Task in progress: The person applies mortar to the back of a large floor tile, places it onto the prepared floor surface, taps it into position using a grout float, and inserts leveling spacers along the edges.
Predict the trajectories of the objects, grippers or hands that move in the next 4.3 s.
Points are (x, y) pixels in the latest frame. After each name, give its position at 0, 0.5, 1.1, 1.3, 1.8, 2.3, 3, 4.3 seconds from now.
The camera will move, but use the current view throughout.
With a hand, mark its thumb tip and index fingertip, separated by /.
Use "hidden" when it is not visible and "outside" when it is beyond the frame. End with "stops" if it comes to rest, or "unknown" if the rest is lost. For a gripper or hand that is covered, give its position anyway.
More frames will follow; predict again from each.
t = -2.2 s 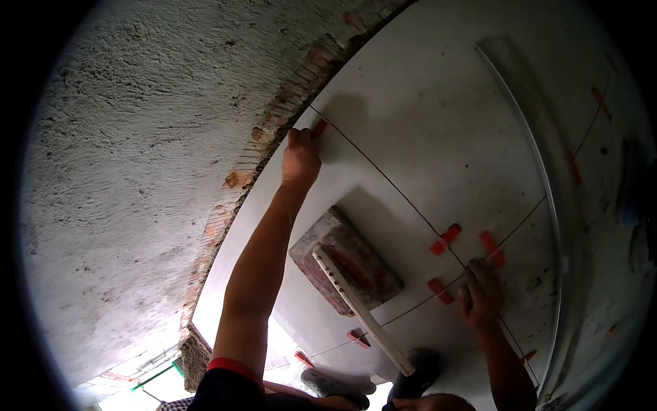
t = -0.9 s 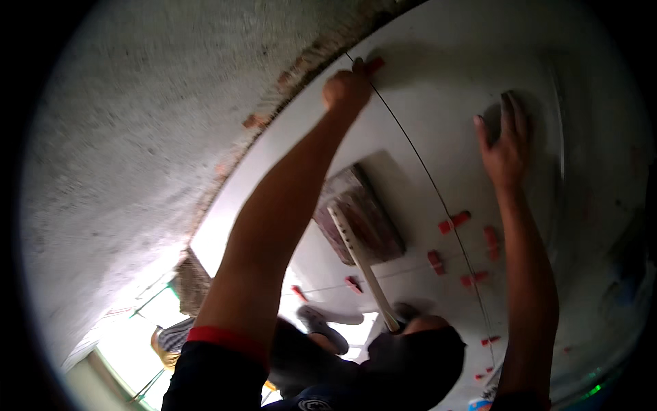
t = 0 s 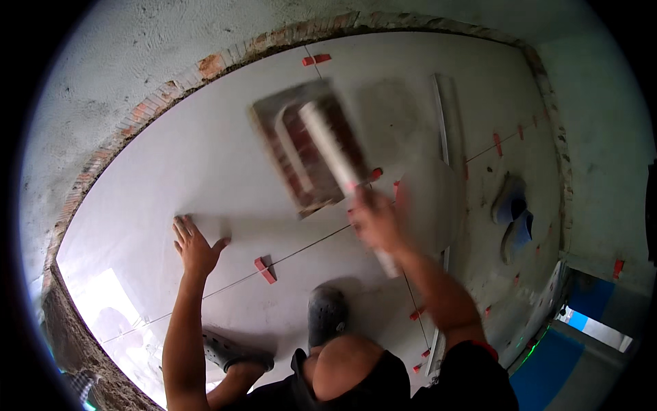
grout float with long white handle: (310, 146) (404, 123) (399, 125) (398, 126) (398, 126) (396, 126) (396, 123) (130, 243)
left hand: (224, 242)/(182, 217) (221, 242)/(179, 218) (220, 235)/(187, 215) (312, 229)/(309, 206) (377, 252)/(381, 219) (366, 255)/(375, 220) (328, 277)/(321, 239) outside
right hand: (355, 191)/(352, 208) (426, 143)/(424, 165) (428, 143)/(428, 165) (424, 143)/(422, 165) (422, 144)/(418, 164) (420, 143)/(416, 166) (423, 139)/(423, 169) (160, 269)/(159, 247)

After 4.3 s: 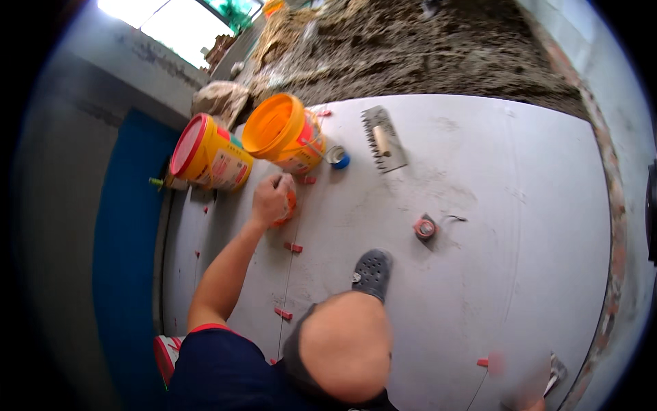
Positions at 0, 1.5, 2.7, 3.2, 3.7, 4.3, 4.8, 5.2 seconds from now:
grout float with long white handle: (552, 373) hidden hidden (566, 328) stops
red leveling wedge: hidden hidden hidden (535, 287) (519, 285) (517, 284) (509, 287) (508, 284)
red leveling wedge: hidden hidden (481, 190) (459, 190) (447, 177) (421, 181) (429, 181) (438, 182)
clear plastic bag of leveling clips: (283, 206) (269, 205) stops
left hand: (288, 177)/(287, 183) (277, 150)/(284, 143) (458, 182)/(472, 177) (457, 195)/(463, 187) (449, 182)/(449, 177) (430, 170)/(428, 173) (435, 172)/(433, 176) (444, 169)/(442, 175)
right hand: (524, 396)/(530, 391) (532, 228)/(538, 229) (486, 171)/(473, 179) (535, 289)/(540, 298) (519, 288)/(525, 296) (501, 296)/(520, 308) (506, 297)/(509, 310) (506, 288)/(515, 303)

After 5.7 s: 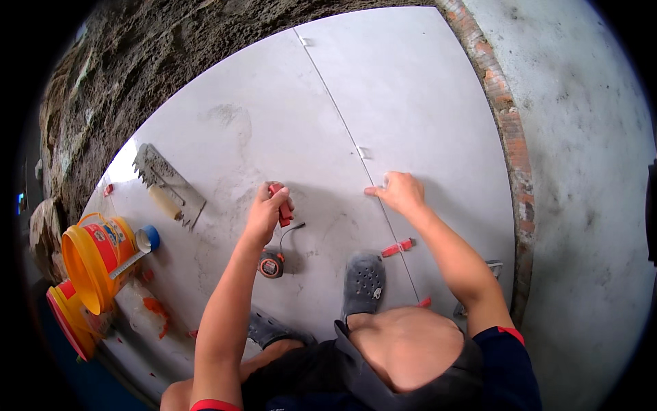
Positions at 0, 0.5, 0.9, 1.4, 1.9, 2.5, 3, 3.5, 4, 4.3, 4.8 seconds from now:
red leveling wedge: hidden (359, 226) (376, 186) (381, 146) (375, 147) (371, 155) (357, 158) (355, 151) stops
red leveling wedge: (281, 204) hidden hidden hidden (261, 178) (236, 183) (255, 138) (347, 153) (322, 40) (308, 38) (294, 42)
left hand: (285, 187)/(285, 189) (360, 213)/(346, 195) (360, 194)/(336, 176) (309, 185)/(300, 178) (276, 169)/(269, 167) (248, 174)/(243, 172) (264, 129)/(263, 131) (331, 120)/(349, 136) (318, 114)/(317, 83) (322, 114)/(330, 82) (324, 115)/(330, 83)
right hand: (368, 188)/(394, 190) (348, 199)/(351, 214) (386, 175)/(384, 177) (396, 133)/(393, 134) (395, 133)/(397, 136) (363, 152)/(393, 159) (359, 151)/(380, 157) (349, 164)/(346, 149) (337, 50)/(341, 41) (326, 47)/(323, 41) (301, 50)/(314, 44)

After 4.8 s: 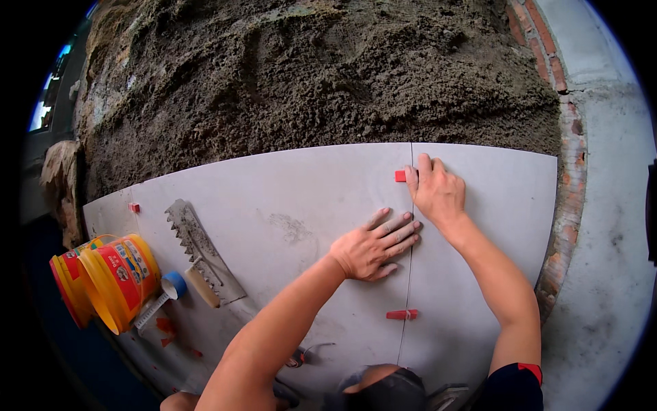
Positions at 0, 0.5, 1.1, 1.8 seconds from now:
grout float with long white handle: hidden hidden (438, 387) (470, 337)
left hand: (396, 268)/(418, 237) (410, 251)/(426, 208) (404, 288)/(409, 247) (412, 291)/(418, 249)
right hand: (406, 171)/(425, 169) (474, 210)/(478, 195) (436, 403)/(423, 405) (457, 373)/(457, 369)

